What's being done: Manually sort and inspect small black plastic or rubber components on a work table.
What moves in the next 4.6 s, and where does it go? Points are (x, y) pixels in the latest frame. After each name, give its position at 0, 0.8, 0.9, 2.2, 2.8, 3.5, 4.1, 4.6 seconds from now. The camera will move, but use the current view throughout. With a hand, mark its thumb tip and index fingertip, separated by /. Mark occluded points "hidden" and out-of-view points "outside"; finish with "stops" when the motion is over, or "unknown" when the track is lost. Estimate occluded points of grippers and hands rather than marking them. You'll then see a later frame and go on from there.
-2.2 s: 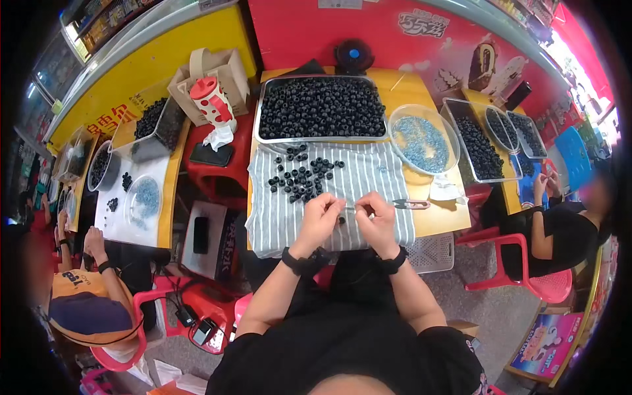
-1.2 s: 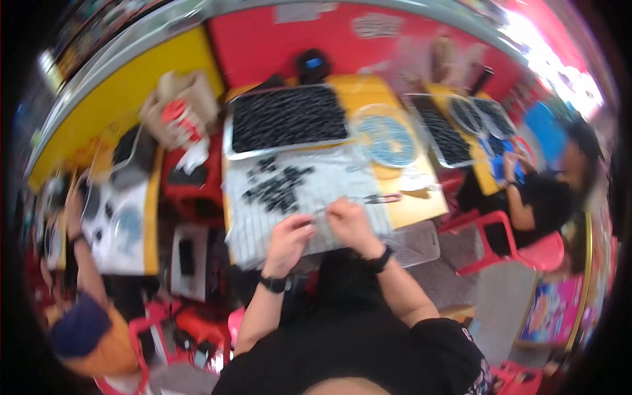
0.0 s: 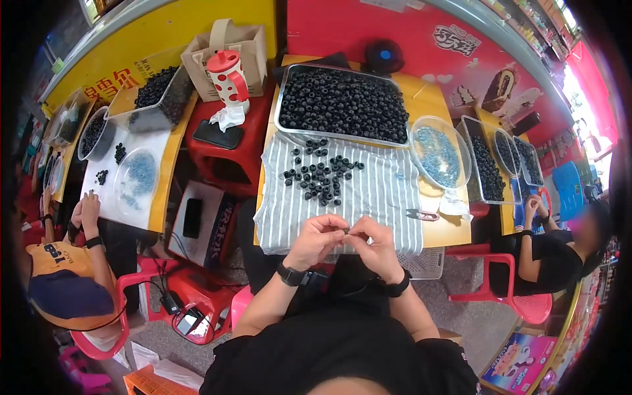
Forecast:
thin gray cord: (348, 233) (356, 213) (357, 213) (348, 225) hidden hidden hidden hidden
small black ring component: (347, 231) (342, 220) (342, 219) (344, 224) (345, 232) hidden hidden hidden
small black ring component: hidden hidden hidden hidden hidden hidden (339, 202) (345, 231)
left hand: (341, 233)/(345, 226) (336, 222)/(342, 214) (336, 221)/(342, 214) (337, 224)/(343, 216) (341, 230)/(347, 207) (337, 226)/(345, 221) (339, 225)/(340, 226) (340, 230)/(350, 224)
right hand: (349, 237)/(353, 236) (362, 166)/(361, 162) (362, 167)/(361, 163) (350, 230)/(351, 226) (346, 238)/(342, 226) (480, 181)/(485, 174) (344, 207)/(344, 201) (350, 237)/(351, 230)

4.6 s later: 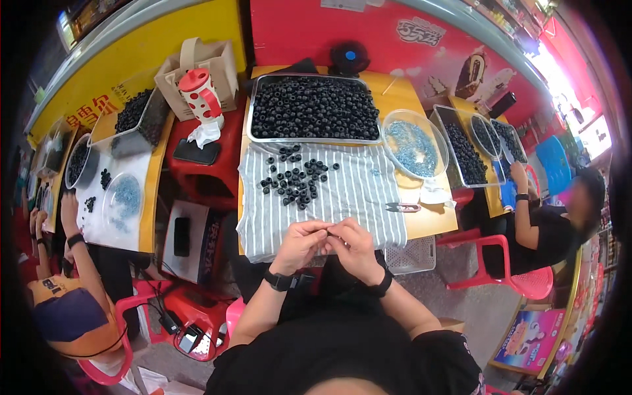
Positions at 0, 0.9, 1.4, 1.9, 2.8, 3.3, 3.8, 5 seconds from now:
left hand: (322, 231)/(331, 224) (314, 221)/(323, 221) (316, 222)/(326, 215) (319, 225)/(326, 218) stops
right hand: (333, 237)/(332, 230) (344, 221)/(347, 218) (341, 221)/(343, 217) (329, 228)/(332, 227) (344, 144)/(346, 124) (336, 124)/(338, 108) (324, 123)/(327, 108) (329, 148)/(335, 147)

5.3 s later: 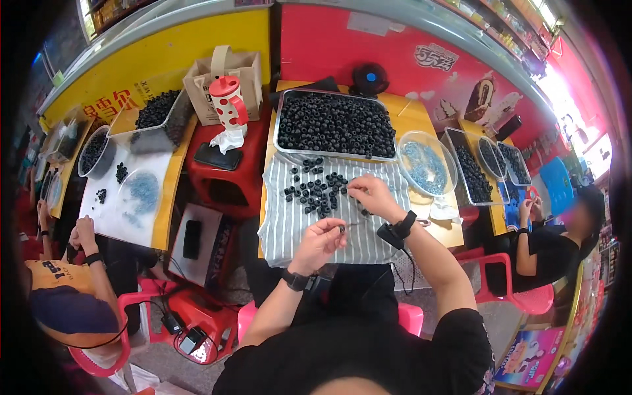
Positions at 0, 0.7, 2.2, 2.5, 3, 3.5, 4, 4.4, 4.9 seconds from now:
thin gray cord: (354, 224) (350, 225) (353, 225) (353, 224) (349, 228) hidden hidden hidden (347, 241)
right hand: (352, 192)/(352, 188) (364, 240)/(367, 231) (367, 222)/(368, 221) (360, 206)/(361, 204) (357, 223)/(358, 221) (347, 238)/(347, 235) (343, 245)/(337, 235) (362, 237)/(360, 229) (430, 203)/(432, 195)

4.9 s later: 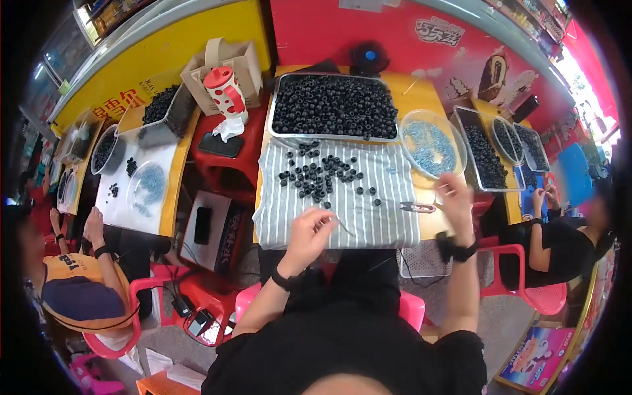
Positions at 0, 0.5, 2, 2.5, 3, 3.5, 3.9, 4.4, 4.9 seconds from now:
red-handled thread snips: (418, 207) (418, 207) (412, 205) (392, 207) (347, 227) (386, 211) (390, 208) (409, 213) (409, 213)
small black ring component: hidden (325, 207) (330, 217) (332, 216) (332, 219) (327, 222) (327, 217) stops
left hand: (332, 226)/(332, 215) (328, 211)/(325, 202) (325, 219)/(332, 211) (328, 220)/(333, 210) (327, 222)/(332, 213) (323, 225)/(328, 217) (323, 221)/(329, 213) stops
right hand: (436, 188)/(438, 178) (362, 214)/(365, 211) (417, 210)/(414, 202) (388, 212)/(382, 208) (342, 229)/(339, 222) (380, 215)/(380, 208) (384, 213)/(389, 209) (359, 209)/(359, 202) (344, 218)/(345, 216)

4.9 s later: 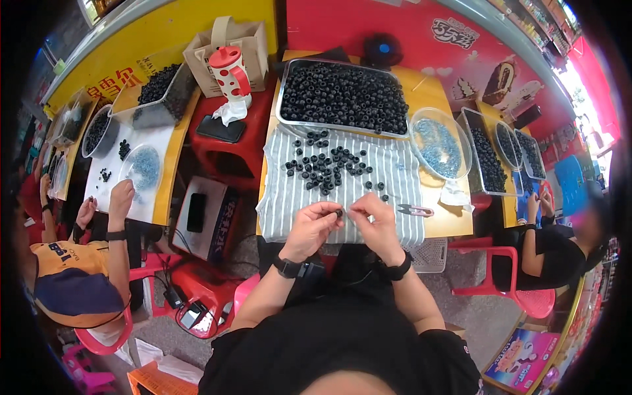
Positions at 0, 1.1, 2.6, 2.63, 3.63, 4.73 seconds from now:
right hand: (353, 212)/(354, 211) (359, 215)/(361, 212) (345, 228)/(345, 216) (344, 230)/(343, 217) (493, 173)/(499, 165) (341, 214)/(342, 220)

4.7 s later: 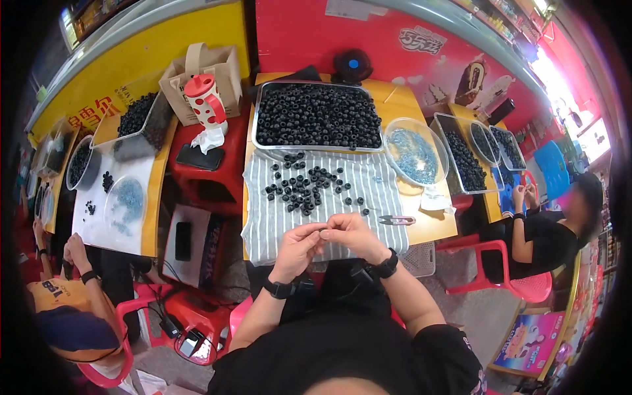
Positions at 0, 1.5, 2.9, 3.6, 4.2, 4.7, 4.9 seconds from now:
thin gray cord: hidden (345, 223) (353, 225) (358, 225) (354, 219) (358, 223) (359, 223)
left hand: (317, 233)/(324, 224) (339, 221)/(343, 215) (350, 221)/(347, 226) (353, 221)/(355, 223) (344, 216)/(344, 213) (355, 222)/(358, 219) (355, 219)/(357, 220)
right hand: (324, 233)/(326, 238) (351, 220)/(348, 218) (355, 229)/(357, 230) (361, 226)/(362, 225) stops

